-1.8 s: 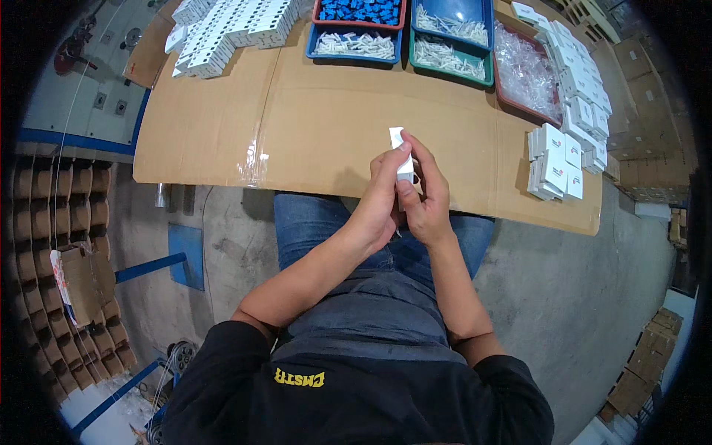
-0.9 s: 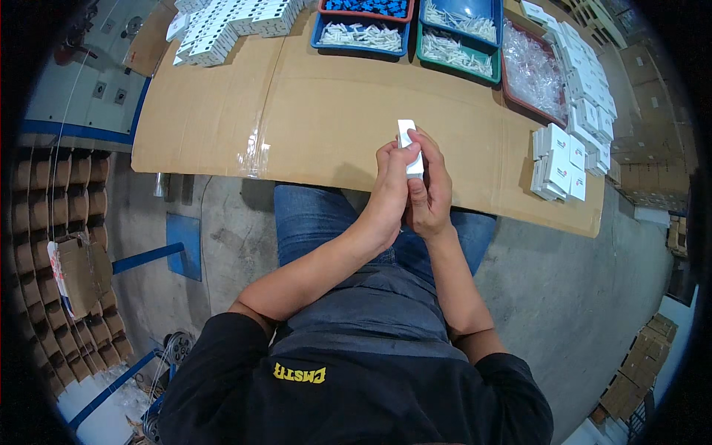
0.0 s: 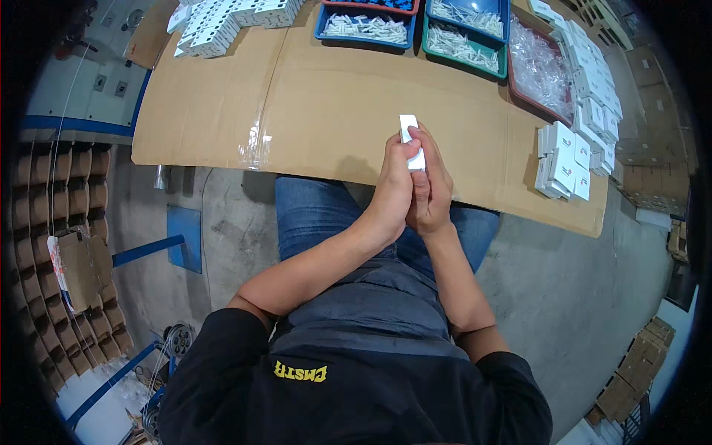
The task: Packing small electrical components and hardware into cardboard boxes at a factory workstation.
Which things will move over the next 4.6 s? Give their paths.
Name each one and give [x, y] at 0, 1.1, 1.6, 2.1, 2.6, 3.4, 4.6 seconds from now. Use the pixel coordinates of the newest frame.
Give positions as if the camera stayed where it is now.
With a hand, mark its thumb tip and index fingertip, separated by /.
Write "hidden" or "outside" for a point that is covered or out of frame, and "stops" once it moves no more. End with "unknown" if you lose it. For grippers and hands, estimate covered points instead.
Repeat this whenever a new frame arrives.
white square plastic socket box base: [412, 142] [411, 144] [404, 157] [410, 159] [417, 146] stops
white square plastic cover plate: [419, 142] [420, 145] [414, 156] [427, 162] [425, 148] stops
left hand: [403, 138]/[420, 141] [405, 139]/[421, 141] [398, 132]/[422, 148] [425, 177]/[404, 121] [388, 136]/[407, 135] [414, 147]/[429, 149] [410, 150]/[419, 142]
right hand: [417, 170]/[416, 130] [424, 170]/[414, 132] [442, 153]/[409, 127] [452, 145]/[430, 120] [404, 175]/[422, 126] [413, 179]/[413, 136] [421, 174]/[412, 137]

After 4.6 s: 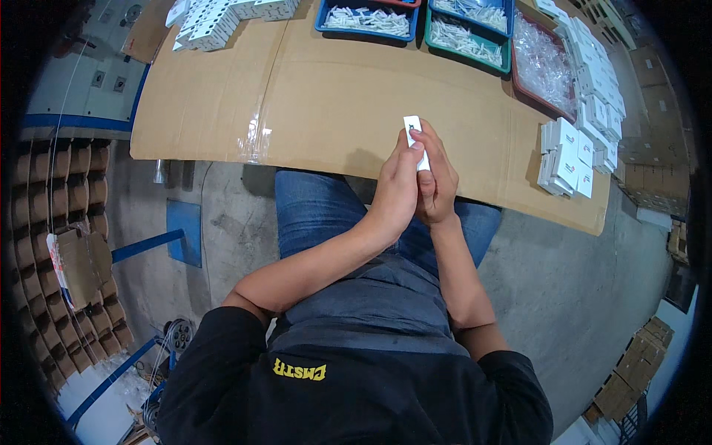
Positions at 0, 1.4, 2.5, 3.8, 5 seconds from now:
white square plastic socket box base: [416, 142] [412, 149] [402, 143] [408, 155] [410, 148]
left hand: [412, 144]/[421, 135] [408, 137]/[424, 144] [402, 135]/[422, 143] [400, 132]/[423, 144] [402, 138]/[405, 124]
right hand: [424, 168]/[415, 131] [433, 156]/[418, 127] [414, 179]/[415, 125] [456, 149]/[412, 130] [395, 189]/[414, 126]

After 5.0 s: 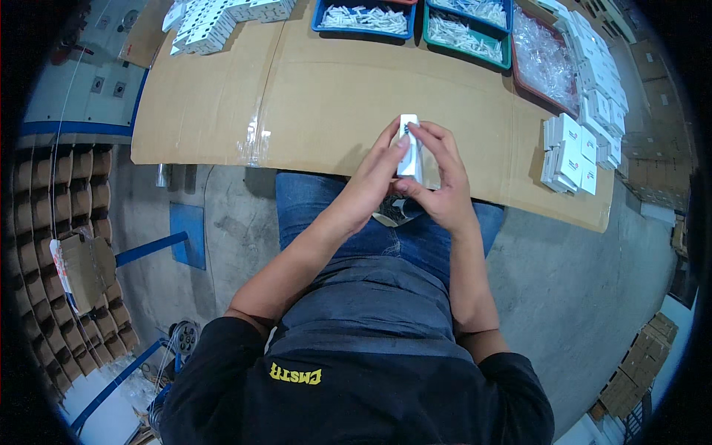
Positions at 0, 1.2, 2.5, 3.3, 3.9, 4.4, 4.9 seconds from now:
white square plastic socket box base: [408, 148] [382, 126] [377, 101] stops
white square plastic cover plate: [418, 148] [435, 136] [443, 116] stops
small clear plastic bag: hidden hidden hidden hidden hidden [559, 38] [559, 55]
left hand: [400, 137]/[403, 123] [373, 121]/[375, 115] [380, 134]/[340, 98] [377, 143]/[342, 104] [377, 145]/[346, 106] unknown
right hand: [394, 189]/[413, 125] [427, 146]/[446, 122] [432, 135]/[456, 123] [541, 43]/[544, 40] [542, 50]/[543, 49] [559, 42]/[566, 36] [553, 54]/[561, 47]

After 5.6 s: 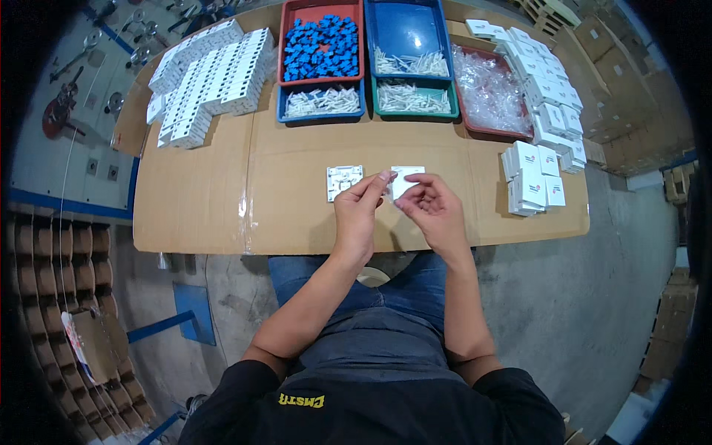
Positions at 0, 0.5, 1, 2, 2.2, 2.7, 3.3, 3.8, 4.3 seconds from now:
small clear plastic bag: [394, 187] [371, 192] [375, 195] [367, 198] [365, 202] [364, 207] [367, 203] [363, 216] [358, 212]
left hand: [381, 176]/[390, 172] [355, 181]/[365, 179] [355, 201]/[359, 198] [364, 213]/[365, 209] [363, 213]/[364, 210] [363, 214]/[360, 213] [371, 221]/[365, 218] [356, 209]/[364, 207] [358, 209]/[362, 207]
right hand: [403, 201]/[409, 177] [382, 208]/[376, 207] [398, 200]/[399, 197] [373, 218]/[372, 210] [373, 217]/[371, 212] [371, 216]/[371, 205] [380, 207]/[380, 200] [371, 216]/[371, 202] [376, 209]/[374, 210]

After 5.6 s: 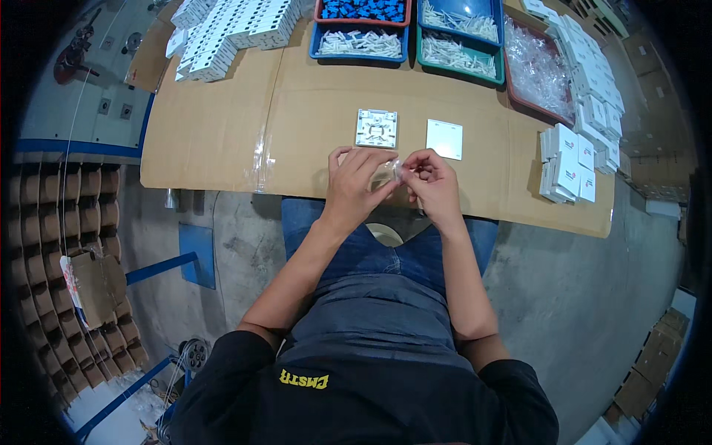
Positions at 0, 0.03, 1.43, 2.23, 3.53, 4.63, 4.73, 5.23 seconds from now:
small clear plastic bag: [388, 172] [388, 172] [381, 163] [373, 157] [374, 163] stops
left hand: [394, 180]/[393, 157] [393, 180]/[393, 157] [384, 165]/[385, 141] [377, 159]/[376, 132] [358, 146]/[378, 143] [376, 165]/[367, 152] stops
right hand: [400, 171]/[401, 166] [400, 171]/[400, 167] [398, 166]/[386, 173] [393, 174]/[387, 181] [397, 169]/[386, 175] [435, 58]/[432, 54] stops

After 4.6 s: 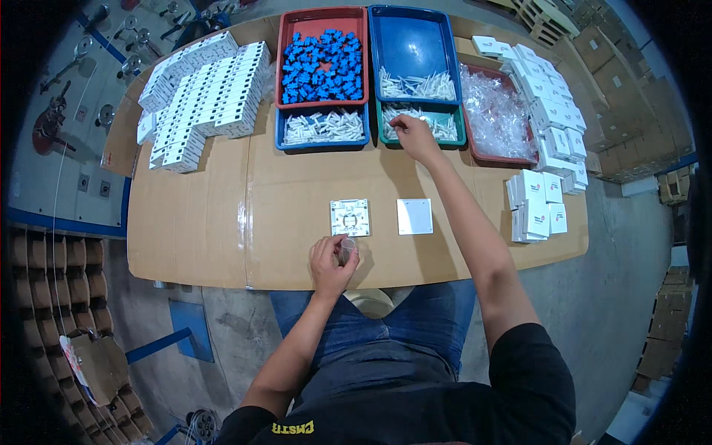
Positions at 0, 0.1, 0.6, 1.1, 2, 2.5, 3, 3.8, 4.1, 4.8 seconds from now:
small clear plastic bag: [347, 249] [347, 250] [350, 251] [350, 252] [346, 247] [342, 246] [351, 258] [343, 252] [344, 254] [323, 233]
small metal screw: hidden hidden hidden hidden [407, 122] [425, 186] [378, 261] [351, 263] [351, 267] [328, 243]
left hand: [355, 250]/[345, 239] [356, 250]/[345, 239] [358, 252]/[348, 240] [356, 251]/[348, 240] [355, 248]/[344, 234] [351, 247]/[340, 232] [363, 266]/[348, 242] [321, 244]/[349, 229] [320, 244]/[353, 231] [303, 227]/[327, 219]
right hand: [398, 127]/[394, 123] [398, 125]/[395, 121] [402, 126]/[396, 120] [396, 125]/[393, 119] [410, 126]/[410, 123] [430, 194]/[427, 181] [388, 265]/[388, 257] [377, 257]/[376, 252] [376, 256]/[373, 252] [364, 206]/[365, 200]

